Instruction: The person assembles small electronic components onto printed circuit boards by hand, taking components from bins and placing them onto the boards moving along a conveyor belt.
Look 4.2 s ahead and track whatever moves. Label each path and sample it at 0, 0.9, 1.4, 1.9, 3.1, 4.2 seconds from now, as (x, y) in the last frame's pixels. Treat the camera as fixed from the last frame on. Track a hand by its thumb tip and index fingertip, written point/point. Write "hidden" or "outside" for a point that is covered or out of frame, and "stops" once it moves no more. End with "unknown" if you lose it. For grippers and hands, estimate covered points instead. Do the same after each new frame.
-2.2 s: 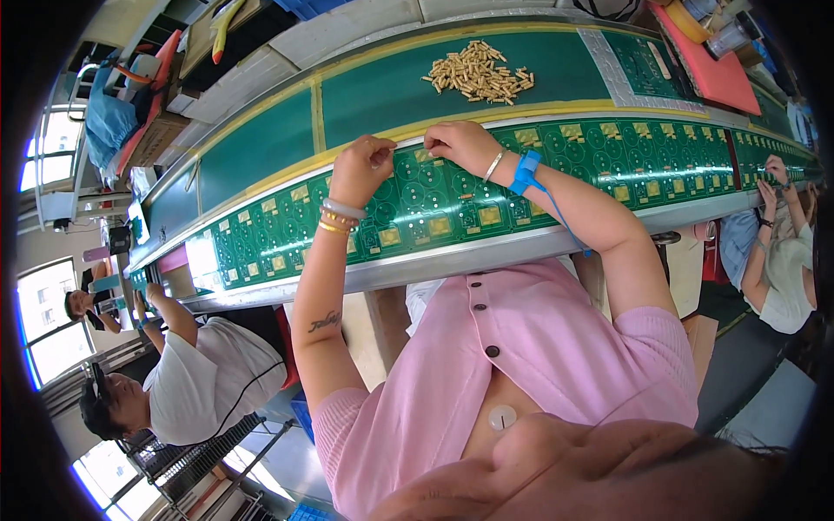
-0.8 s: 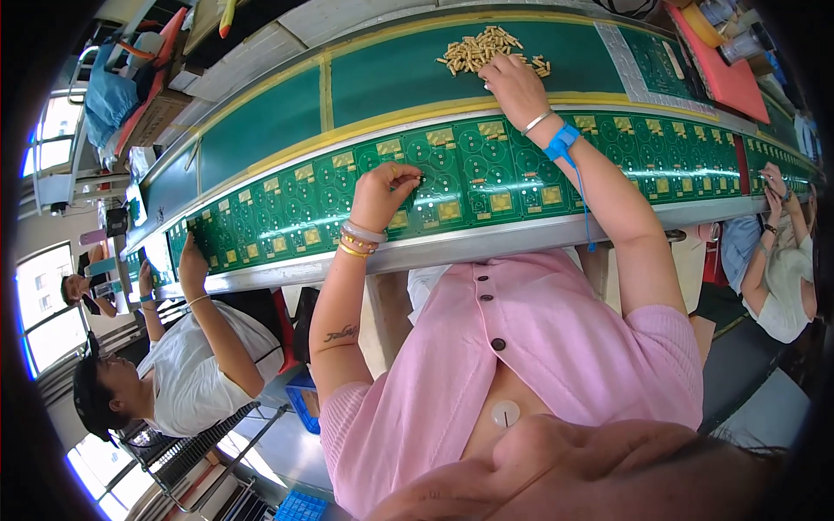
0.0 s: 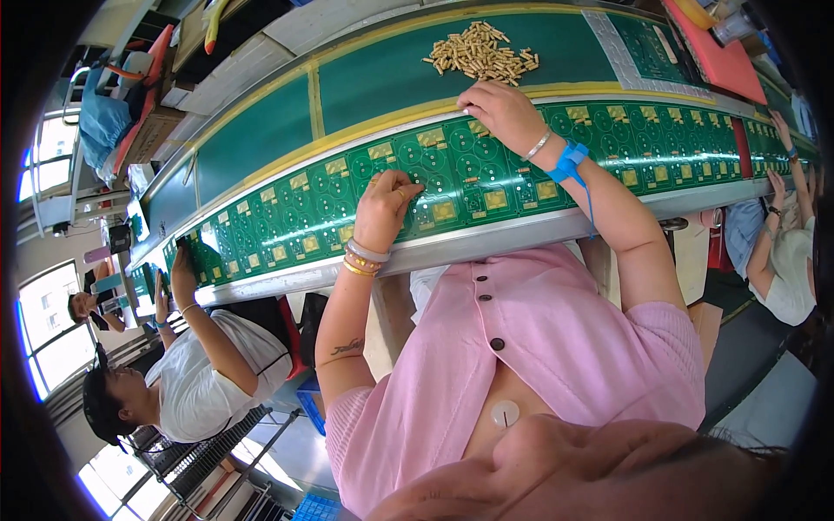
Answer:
small beige component: (465, 111) (427, 145) (432, 159) (378, 152) (379, 151) hidden
small beige component: hidden hidden hidden (344, 153) (365, 190) (367, 199)
left hand: (413, 197)/(422, 189) (408, 156)/(412, 142) (428, 82)/(435, 75) (342, 161)/(340, 150) (364, 192)/(360, 186) (366, 200)/(362, 195)
right hand: (470, 112)/(466, 105) (452, 159)/(438, 147) (441, 166)/(435, 160) (385, 152)/(386, 148) (389, 153)/(387, 146) (429, 76)/(426, 73)

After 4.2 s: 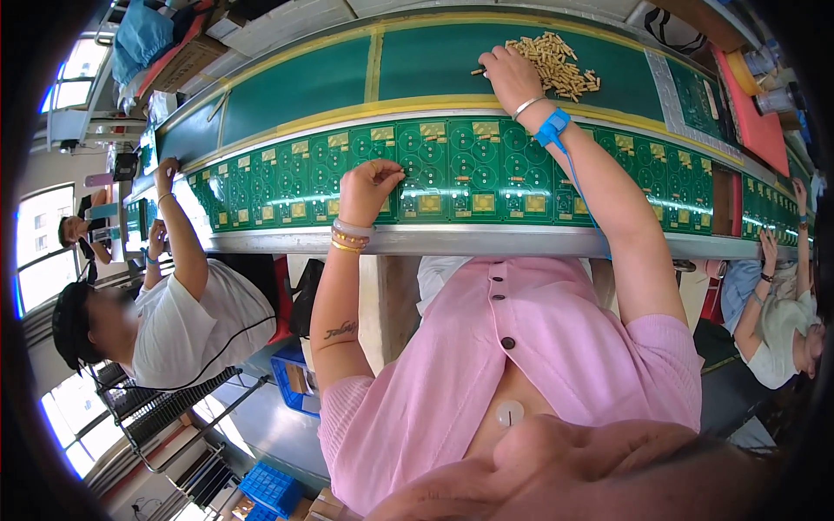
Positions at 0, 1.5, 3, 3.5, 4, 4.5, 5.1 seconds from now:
green circuit board panel: (401, 172) (392, 166) (361, 171) (361, 171) (361, 171) hidden hidden
green circuit board panel: (506, 172) (500, 167) (483, 169) stops
small beige component: (478, 72) (552, 134) (474, 171) (479, 178) hidden hidden hidden
small beige component: hidden hidden hidden hidden (491, 152) (453, 129) (441, 134)
small beige component: hidden hidden hidden hidden hidden (473, 85) (423, 144)
left hand: (402, 175)/(398, 170) (467, 196)/(455, 152) (473, 175)/(472, 165) (476, 180)/(480, 173) (517, 90)/(516, 82) (468, 88)/(465, 81) (418, 155)/(421, 147)
right hand: (492, 70)/(490, 67) (560, 142)/(561, 133) (539, 89)/(535, 82) (541, 90)/(535, 84) (503, 159)/(495, 153) (459, 133)/(458, 127) (449, 139)/(445, 134)

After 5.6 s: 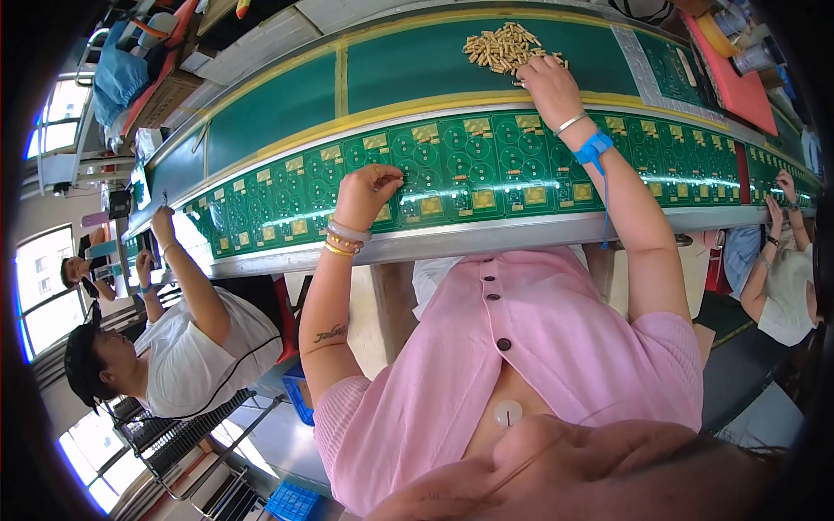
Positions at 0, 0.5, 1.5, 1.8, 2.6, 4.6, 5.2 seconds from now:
green circuit board panel: (404, 178) (404, 178) (433, 159) (415, 177) (415, 177) hidden hidden
small beige component: hidden (507, 83) (539, 139) (509, 156) (434, 133) hidden hidden
left hand: (401, 184)/(400, 176) (404, 185)/(411, 181) (434, 195)/(424, 159) (506, 92)/(506, 82) (374, 185)/(372, 174) (464, 65)/(463, 60) (391, 127)/(394, 118)
right hand: (529, 84)/(523, 75) (513, 86)/(510, 79) (535, 152)/(536, 143) (512, 163)/(513, 158) (439, 138)/(440, 133) (443, 172)/(445, 165) (427, 183)/(430, 175)

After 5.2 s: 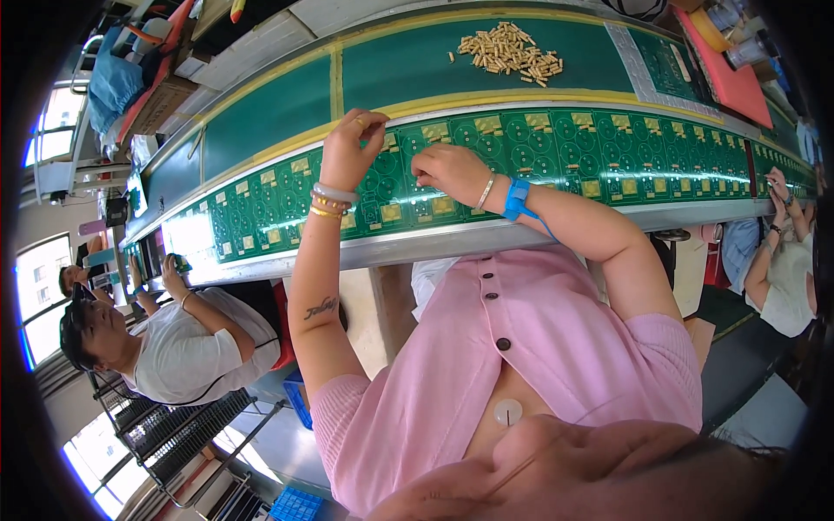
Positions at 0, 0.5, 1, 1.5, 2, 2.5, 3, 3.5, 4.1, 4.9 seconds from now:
small beige component: (387, 121) (370, 186) (367, 186) (367, 190) (369, 183) hidden hidden hidden hidden hidden
left hand: (385, 130)/(388, 121) (366, 195)/(366, 186) (363, 193)/(362, 185) (361, 192)/(364, 188) (364, 190)/(363, 183) (381, 193)/(383, 189) (408, 188)/(405, 183) (416, 184)/(416, 178) (314, 202)/(278, 185) (360, 208)/(315, 180)
right hand: (422, 184)/(424, 176) (422, 187)/(419, 186) (421, 187)/(420, 186) (423, 187)/(419, 185) (424, 186)/(418, 184) (438, 179)/(429, 179) (440, 236)/(430, 231) (437, 248)/(423, 233) (527, 184)/(524, 170) (551, 131)/(541, 116)

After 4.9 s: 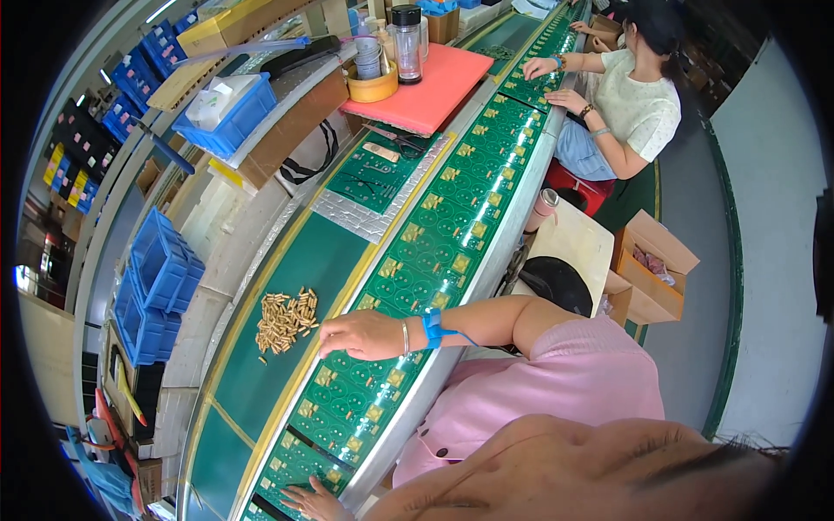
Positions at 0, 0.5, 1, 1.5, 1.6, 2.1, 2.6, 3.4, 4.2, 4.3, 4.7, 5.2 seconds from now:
green circuit board panel: (341, 410) (318, 461) (317, 472) (321, 463) (320, 462) (308, 471) stops
small beige component: hidden hidden hidden hidden hidden hidden (272, 373) (292, 428) (324, 446) (326, 446) (331, 448) hidden
small beige component: hidden hidden hidden hidden hidden (322, 317) (305, 350) (302, 417) hidden hidden hidden hidden
small beige component: hidden hidden hidden hidden hidden hidden hidden hidden (303, 332) (302, 333) (321, 371) (303, 411)
left hand: (321, 480)/(281, 486) (323, 476)/(293, 481) (338, 453)/(302, 470) (348, 447)/(306, 460) (347, 447)/(305, 458) (285, 352)/(267, 340) (272, 374)/(266, 371) (297, 434)/(291, 428) (325, 451)/(320, 448) (326, 451)/(322, 447) (330, 453)/(329, 449) (330, 352)/(331, 347)
right hand: (347, 353)/(329, 358) (341, 339)/(318, 336) (364, 321)/(341, 315) (354, 316)/(336, 313) (356, 317)/(338, 313) (333, 319)/(324, 312) (313, 351)/(306, 348) (310, 415)/(304, 414) (313, 328)/(306, 325) (308, 329)/(302, 326) (331, 371)/(324, 371) (388, 447)/(379, 449)

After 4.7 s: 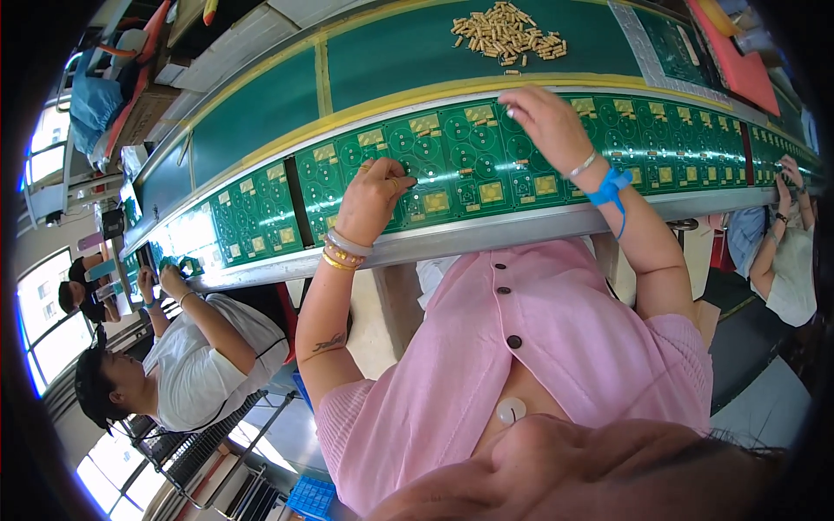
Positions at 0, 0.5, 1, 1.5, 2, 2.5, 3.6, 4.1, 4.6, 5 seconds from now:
small beige component: hidden hidden (342, 139) (343, 184) (352, 186) (364, 187) hidden hidden hidden hidden
small beige component: (504, 106) (436, 121) (373, 140) (368, 139) hidden hidden hidden hidden hidden hidden
small beige component: hidden hidden hidden hidden hidden hidden (385, 76) (313, 194) stops
small beige component: hidden hidden hidden hidden hidden (504, 66) (427, 120) (382, 144) (386, 144) (390, 149)
left hand: (407, 186)/(413, 181) (518, 102)/(523, 99) (339, 151)/(342, 139) (339, 196)/(341, 184) (352, 190)/(348, 183) (357, 191)/(360, 185) (385, 83)/(382, 80) (313, 198)/(309, 192) stops
right hand: (514, 116)/(509, 108) (486, 233)/(478, 227) (383, 150)/(381, 144) (374, 139)/(374, 134) (472, 78)/(461, 67) (514, 72)/(507, 63) (432, 120)/(433, 114) (394, 147)/(386, 140) (402, 146)/(394, 141) (400, 150)/(393, 145)

